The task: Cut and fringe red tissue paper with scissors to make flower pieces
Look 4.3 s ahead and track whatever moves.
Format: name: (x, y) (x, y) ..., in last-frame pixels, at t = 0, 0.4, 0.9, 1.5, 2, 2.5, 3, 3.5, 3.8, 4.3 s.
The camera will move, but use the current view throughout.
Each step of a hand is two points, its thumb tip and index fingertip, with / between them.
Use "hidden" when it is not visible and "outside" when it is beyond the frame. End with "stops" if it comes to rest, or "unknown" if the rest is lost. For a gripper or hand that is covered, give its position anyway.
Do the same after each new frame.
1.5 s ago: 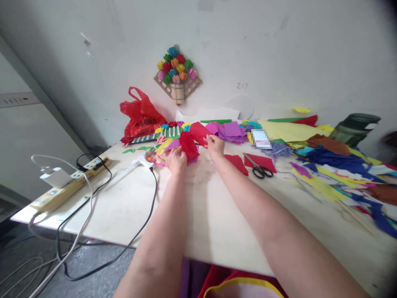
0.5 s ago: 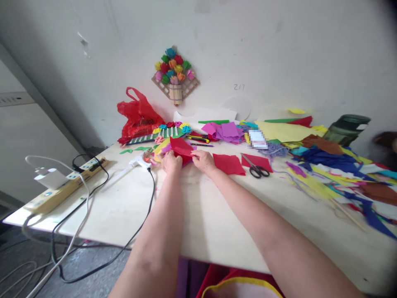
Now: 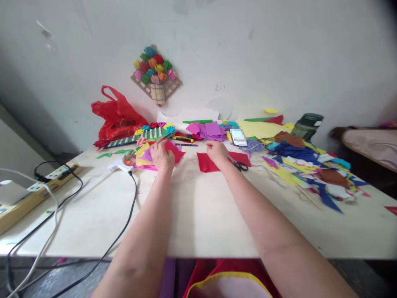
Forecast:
red tissue paper square: (207, 162) (215, 163) (215, 161) (207, 155) (214, 153) stops
left hand: (168, 153)/(169, 141) (203, 160)/(196, 158) (202, 159)/(200, 161) (194, 152)/(193, 155) (199, 150)/(196, 151) (199, 156)/(196, 153) (198, 152)/(196, 150) (198, 151)/(191, 142) (199, 152)/(193, 141) (200, 152)/(197, 144)
right hand: (209, 149)/(205, 145) (221, 158)/(217, 157) (216, 166)/(213, 162) (221, 160)/(216, 154) (217, 149)/(214, 152) (218, 152)/(217, 151) (219, 154)/(216, 147) (218, 152)/(215, 145) (218, 151)/(215, 145) (217, 149)/(216, 149)

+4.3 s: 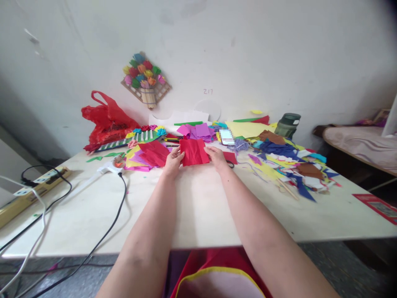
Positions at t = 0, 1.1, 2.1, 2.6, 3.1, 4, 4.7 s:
left hand: (187, 152)/(185, 145) (189, 153)/(188, 151) (178, 148)/(179, 150) (157, 147)/(160, 150) (190, 142)/(189, 150) (190, 149)/(190, 156) (187, 149)/(187, 155)
right hand: (204, 149)/(203, 149) (204, 148)/(208, 152) (203, 148)/(206, 151) (201, 152)/(202, 155) (206, 147)/(207, 150) (223, 157)/(223, 155) (214, 157)/(214, 151)

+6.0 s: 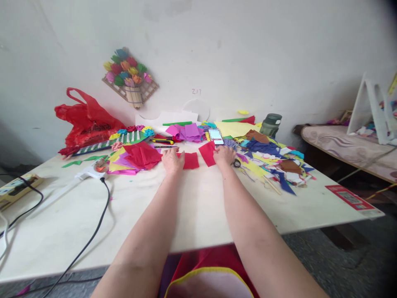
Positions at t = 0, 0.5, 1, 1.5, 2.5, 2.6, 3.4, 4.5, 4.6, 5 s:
folded red tissue paper strip: (208, 153) (188, 151) (189, 155) (192, 157) (191, 157) (190, 157) (188, 154) (186, 151) stops
left hand: (183, 152)/(180, 149) (186, 147)/(185, 149) (187, 149)/(187, 151) (190, 152)/(190, 155) (188, 152)/(188, 154) (188, 152)/(188, 153) (184, 147)/(185, 149) (178, 147)/(178, 148) (179, 148)/(178, 149) (180, 148)/(181, 149)
right hand: (216, 151)/(215, 151) (195, 148)/(196, 148) (195, 146)/(195, 145) (201, 144)/(200, 150) (204, 145)/(204, 148) (201, 144)/(199, 149) (193, 152)/(195, 152) (199, 145)/(200, 149) (202, 144)/(202, 150) (207, 143)/(206, 151)

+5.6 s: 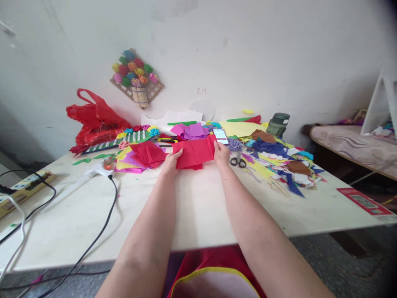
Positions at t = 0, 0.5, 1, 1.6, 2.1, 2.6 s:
folded red tissue paper strip: (195, 151) (196, 151) (190, 149) (188, 149) (187, 152) (188, 158)
left hand: (184, 149)/(184, 149) (179, 149)/(178, 151) (157, 142)/(175, 141) (176, 152)/(174, 147) (177, 147)/(174, 148) (178, 151)/(174, 151)

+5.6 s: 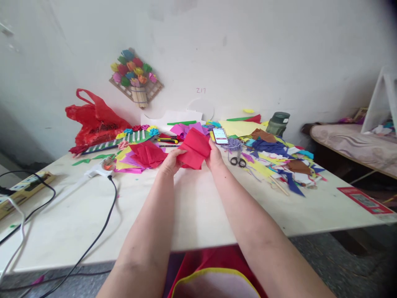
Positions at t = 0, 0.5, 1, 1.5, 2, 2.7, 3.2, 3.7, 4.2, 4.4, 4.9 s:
red tissue paper square: (192, 166) (192, 166) (192, 166) (187, 164) (188, 164) (182, 136) (177, 153) (176, 155) stops
folded red tissue paper strip: (195, 147) (199, 143) (202, 147) (195, 149) (189, 150) (185, 154) (201, 150) stops
left hand: (185, 151)/(186, 149) (185, 146)/(183, 149) (190, 149)/(189, 148) (186, 151)/(185, 145) (180, 150)/(180, 147) (178, 155)/(178, 150) (174, 155)/(175, 149) (170, 151)/(175, 147) (167, 149)/(176, 148) (171, 153)/(176, 149) (174, 154)/(176, 149)

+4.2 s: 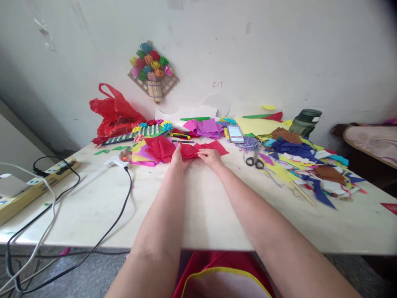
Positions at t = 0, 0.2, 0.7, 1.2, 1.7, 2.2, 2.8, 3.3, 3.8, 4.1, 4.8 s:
left hand: (180, 144)/(189, 144) (183, 148)/(188, 144) (187, 149)/(189, 145) (187, 150)/(189, 146) (186, 148)/(187, 147) (181, 147)/(189, 144) (181, 147)/(190, 144) (184, 148)/(190, 143) (184, 148)/(189, 144) (182, 146)/(189, 143) (186, 149)/(187, 148)
right hand: (198, 155)/(195, 153) (199, 154)/(196, 154) (196, 154)/(190, 150) (193, 156)/(188, 152) (191, 159)/(187, 154) (191, 158)/(187, 156) stops

